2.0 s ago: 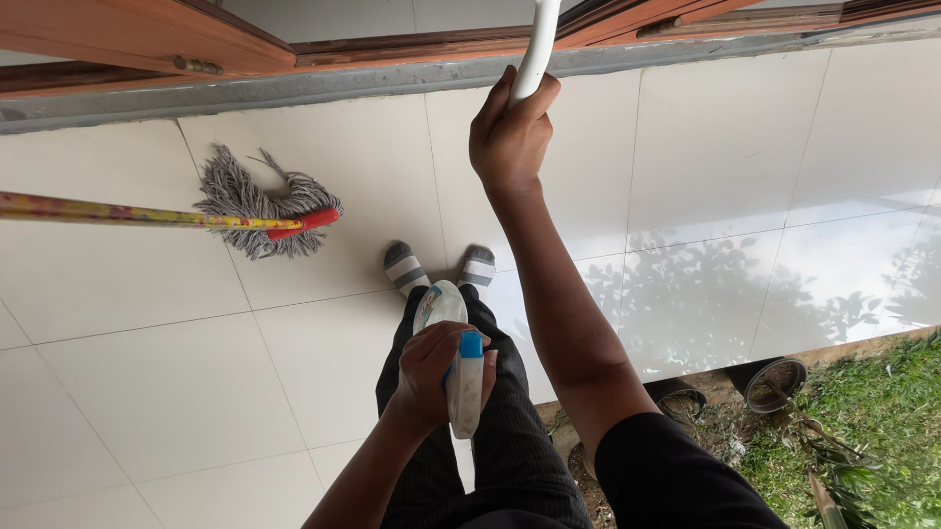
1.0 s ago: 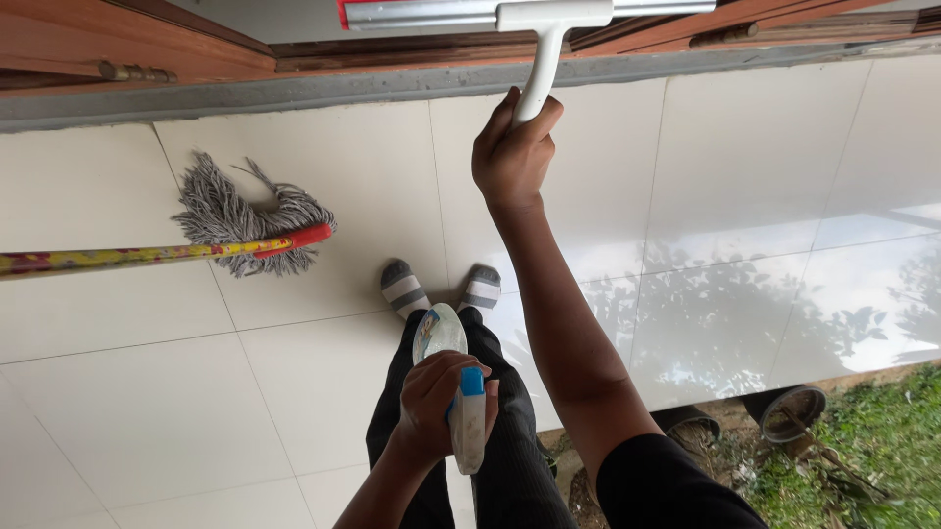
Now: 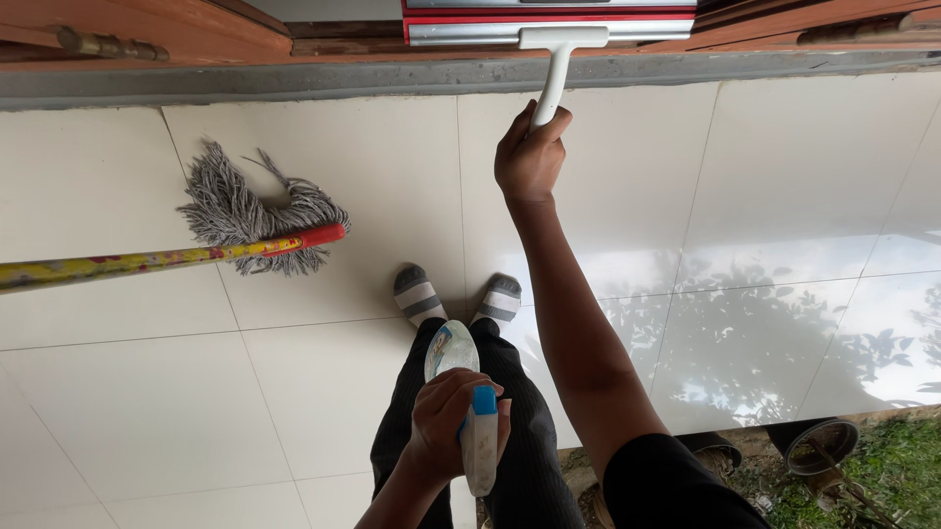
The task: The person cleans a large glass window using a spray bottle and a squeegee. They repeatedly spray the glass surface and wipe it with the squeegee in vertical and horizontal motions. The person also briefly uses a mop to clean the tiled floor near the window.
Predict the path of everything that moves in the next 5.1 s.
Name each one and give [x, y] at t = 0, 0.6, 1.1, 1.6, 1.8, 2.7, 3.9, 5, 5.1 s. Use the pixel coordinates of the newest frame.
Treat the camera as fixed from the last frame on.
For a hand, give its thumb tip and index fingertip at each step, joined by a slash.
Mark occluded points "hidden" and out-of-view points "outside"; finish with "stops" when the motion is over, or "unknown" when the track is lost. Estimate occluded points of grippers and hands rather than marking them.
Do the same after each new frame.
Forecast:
white squeegee with red blade: [562, 40] [537, 51] [534, 45] [594, 210] [617, 299] outside outside outside outside
spray bottle with blue nozzle: [472, 400] [481, 409] [488, 432] outside outside hidden hidden outside outside
left hand: [508, 401]/[495, 394] [516, 409]/[503, 400] [524, 433]/[512, 423] [524, 527]/[508, 505] outside unknown
right hand: [528, 108]/[540, 114] [513, 117]/[525, 125] [513, 117]/[526, 126] [577, 288]/[595, 279] [624, 369]/[646, 360] outside outside outside outside

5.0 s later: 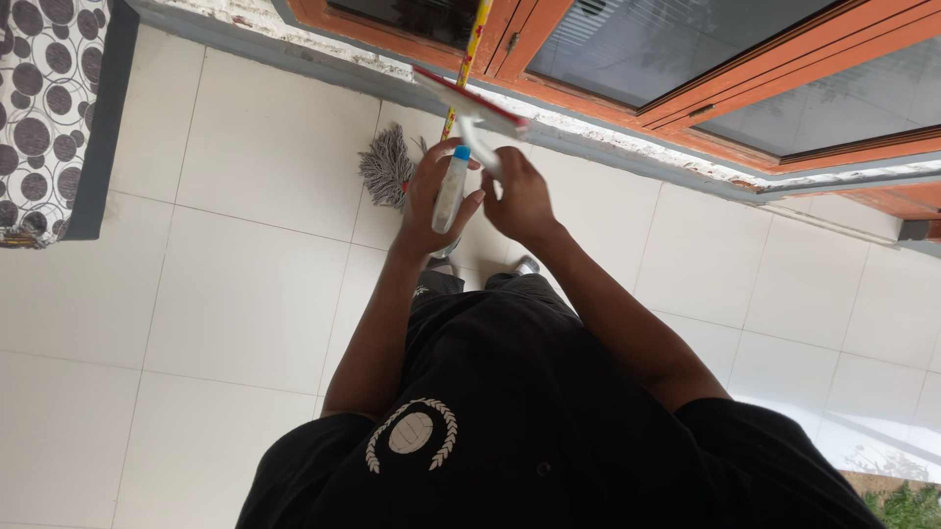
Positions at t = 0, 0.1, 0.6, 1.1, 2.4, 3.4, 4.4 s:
white squeegee with red blade: [466, 107] [420, 113] [357, 166] [382, 195] [571, 317] [496, 302] [487, 254]
spray bottle with blue nozzle: [448, 198] [434, 196] [387, 213] [412, 236] [587, 359] [506, 351] [492, 305]
string mop with yellow handle: [394, 165] [394, 165] [411, 174] [426, 183] [514, 218] [522, 216] [509, 231]
left hand: [479, 194]/[471, 160] [465, 191]/[463, 162] [417, 204]/[403, 192] [438, 224]/[426, 207] [607, 355]/[605, 336] [528, 352]/[524, 333] [515, 304]/[515, 281]
right hand: [486, 182]/[493, 161] [462, 199]/[453, 161] unknown

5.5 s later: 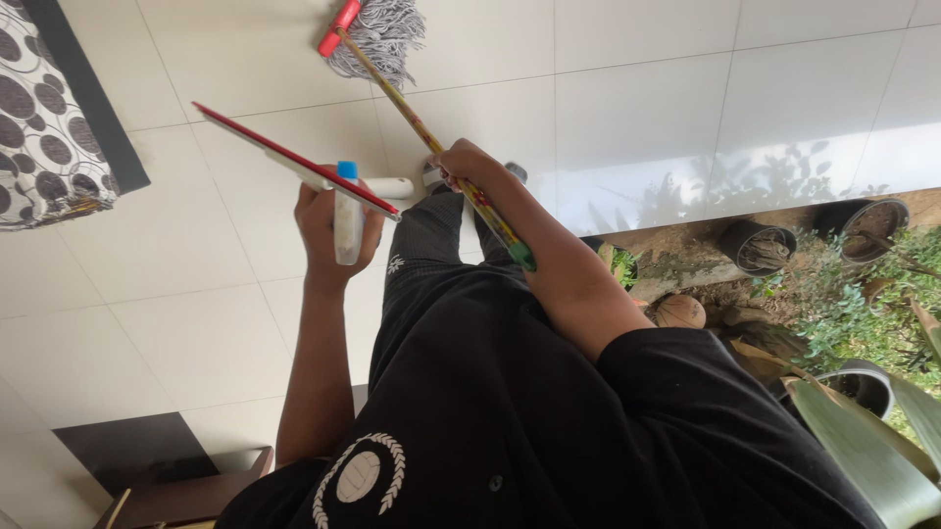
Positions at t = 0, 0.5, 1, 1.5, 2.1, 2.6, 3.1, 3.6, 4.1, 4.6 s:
white squeegee with red blade: [301, 166] [437, 145] [517, 161] [435, 197] [260, 224] [245, 220] [289, 195] [475, 141] [454, 132] [282, 66]
spray bottle with blue nozzle: [347, 220] [466, 208] [532, 228] [448, 261] [291, 277] [285, 273] [328, 252] [484, 213] [460, 201] [302, 146]
string mop with yellow handle: [362, 44] [518, 15] [619, 23] [593, 25] [439, 87] [355, 73] [408, 9] [626, 40] [628, 38] outside
left hand: [380, 204]/[366, 187] [496, 200]/[487, 174] [559, 223]/[560, 197] [471, 259]/[474, 232] [322, 272]/[313, 253] [317, 265]/[301, 243] [364, 245]/[349, 224] [508, 212]/[516, 181] [486, 204]/[489, 174] [339, 150]/[335, 121]
right hand: [430, 159]/[442, 174] [564, 143]/[565, 155] [616, 175]/[611, 175] [521, 196]/[545, 177] [408, 240]/[432, 218] [393, 222]/[401, 218] [458, 179]/[464, 193] [587, 159]/[582, 169] [540, 167]/[542, 175] [418, 182]/[428, 187]

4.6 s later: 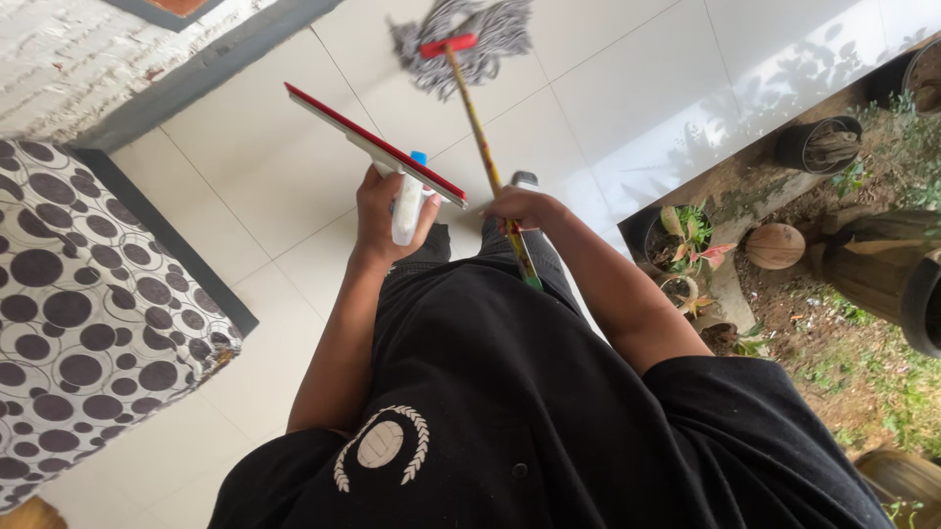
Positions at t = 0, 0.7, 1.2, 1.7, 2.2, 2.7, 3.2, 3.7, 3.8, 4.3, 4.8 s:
white squeegee with red blade: [375, 148] [339, 143] [408, 58] [416, 31] [295, 51] [235, 61] [280, 36] [359, 20] [367, 28] [325, 59] [270, 18]
spray bottle with blue nozzle: [407, 204] [373, 196] [438, 120] [451, 100] [325, 126] [266, 130] [304, 106] [362, 99] [368, 108] [332, 130] [296, 90]
string mop with yellow handle: [454, 53] [363, 89] outside [597, 17] outside [328, 56] [360, 30] [550, 80] [555, 90] [457, 61] outside
left hand: [436, 195]/[425, 173] [403, 188]/[387, 158] [466, 117]/[454, 84] [474, 94]/[468, 54] [359, 122]/[349, 88] [302, 134]/[293, 102] [341, 110]/[332, 77] [393, 114]/[394, 83] [398, 124]/[397, 95] [363, 143]/[363, 115] [339, 91]/[326, 50]
right hand: [483, 213]/[492, 215] [477, 202]/[483, 205] [591, 80]/[598, 91] [557, 72]/[571, 83] [468, 151]/[491, 149] [405, 216]/[415, 214] [446, 185]/[452, 194] [511, 190]/[507, 202] [486, 199]/[490, 212] [428, 205]/[446, 213] [459, 80]/[457, 95]

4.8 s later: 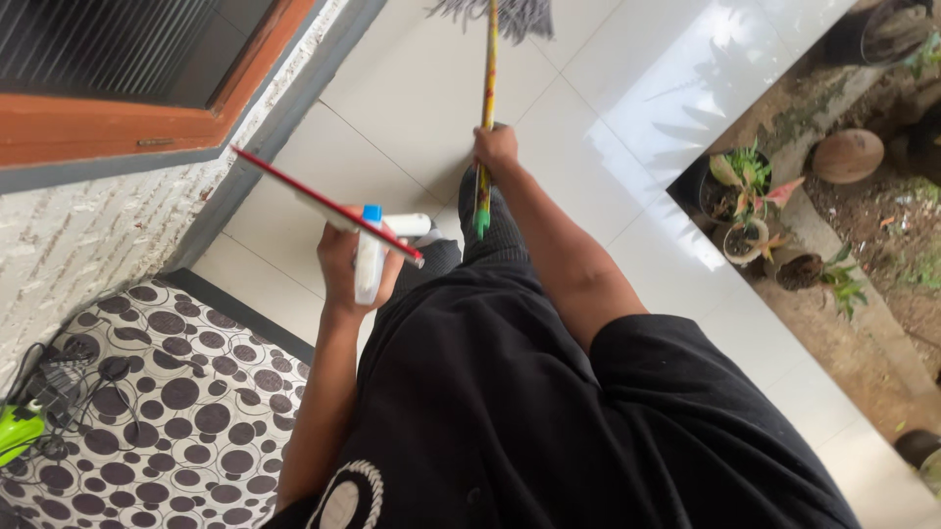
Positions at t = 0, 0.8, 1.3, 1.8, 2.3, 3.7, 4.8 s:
white squeegee with red blade: [331, 210] [342, 117] [258, 162] [278, 165] [315, 153] outside outside
spray bottle with blue nozzle: [369, 260] [385, 177] [287, 223] [302, 229] [341, 217] outside outside
string mop with yellow handle: [493, 21] outside [428, 52] [397, 92] outside outside outside
left hand: [402, 242]/[383, 219] [420, 160]/[404, 140] [319, 220]/[310, 184] [331, 230]/[325, 199] [371, 213]/[364, 183] outside outside
right hand: [478, 129]/[479, 144] [509, 118]/[510, 117] [444, 229]/[453, 234] [446, 239]/[449, 251] [529, 131]/[532, 143] [578, 131]/[580, 145] outside

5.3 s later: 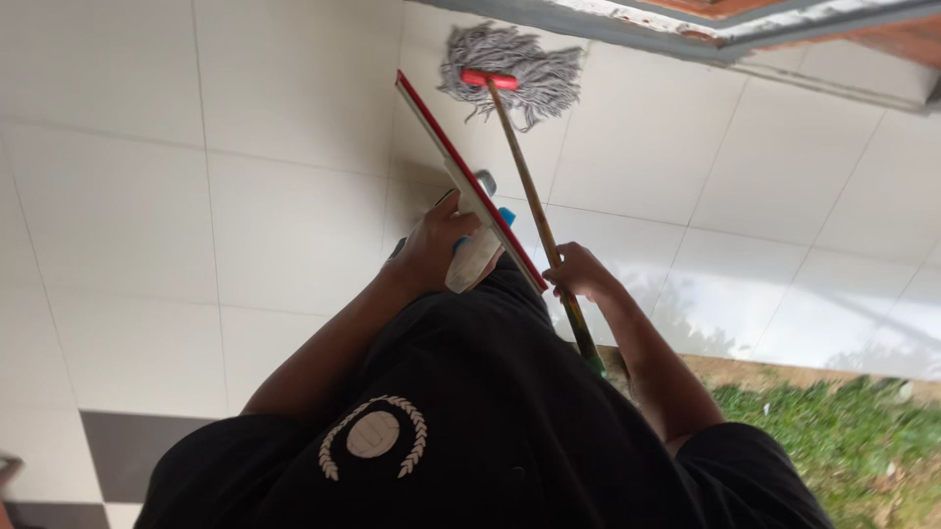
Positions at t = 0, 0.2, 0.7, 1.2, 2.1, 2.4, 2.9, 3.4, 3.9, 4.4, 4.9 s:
white squeegee with red blade: [466, 185] [435, 220] [336, 332] [474, 294] [662, 224] [589, 222] [506, 297] [471, 355] [570, 335] [585, 363] [565, 381]
spray bottle with blue nozzle: [476, 256] [457, 282] [381, 365] [508, 332] [665, 278] [613, 274] [549, 322] [520, 356] [619, 343] [633, 367] [612, 374]
string mop with yellow handle: [496, 82] [413, 91] [312, 197] [387, 170] [702, 120] [627, 120] [464, 197] [477, 181] [535, 223] [518, 210] [366, 211]
left hand: [498, 252]/[497, 222] [477, 275]/[471, 244] [403, 347]/[396, 333] [529, 318]/[526, 308] [691, 274]/[693, 255] [635, 266]/[633, 244] [563, 305]/[548, 291] [527, 336]/[510, 332] [628, 327]/[610, 321] [637, 349]/[621, 346] [614, 364]/[590, 360]
right hand: [545, 270]/[550, 257] [515, 260]/[520, 246] [460, 282]/[457, 269] [537, 258]/[534, 242] [716, 277]/[719, 261] [682, 302]/[683, 268] [548, 241]/[534, 217] [545, 204]/[526, 172] [689, 250]/[652, 209] [642, 232]/[610, 202] [539, 213]/[505, 187]

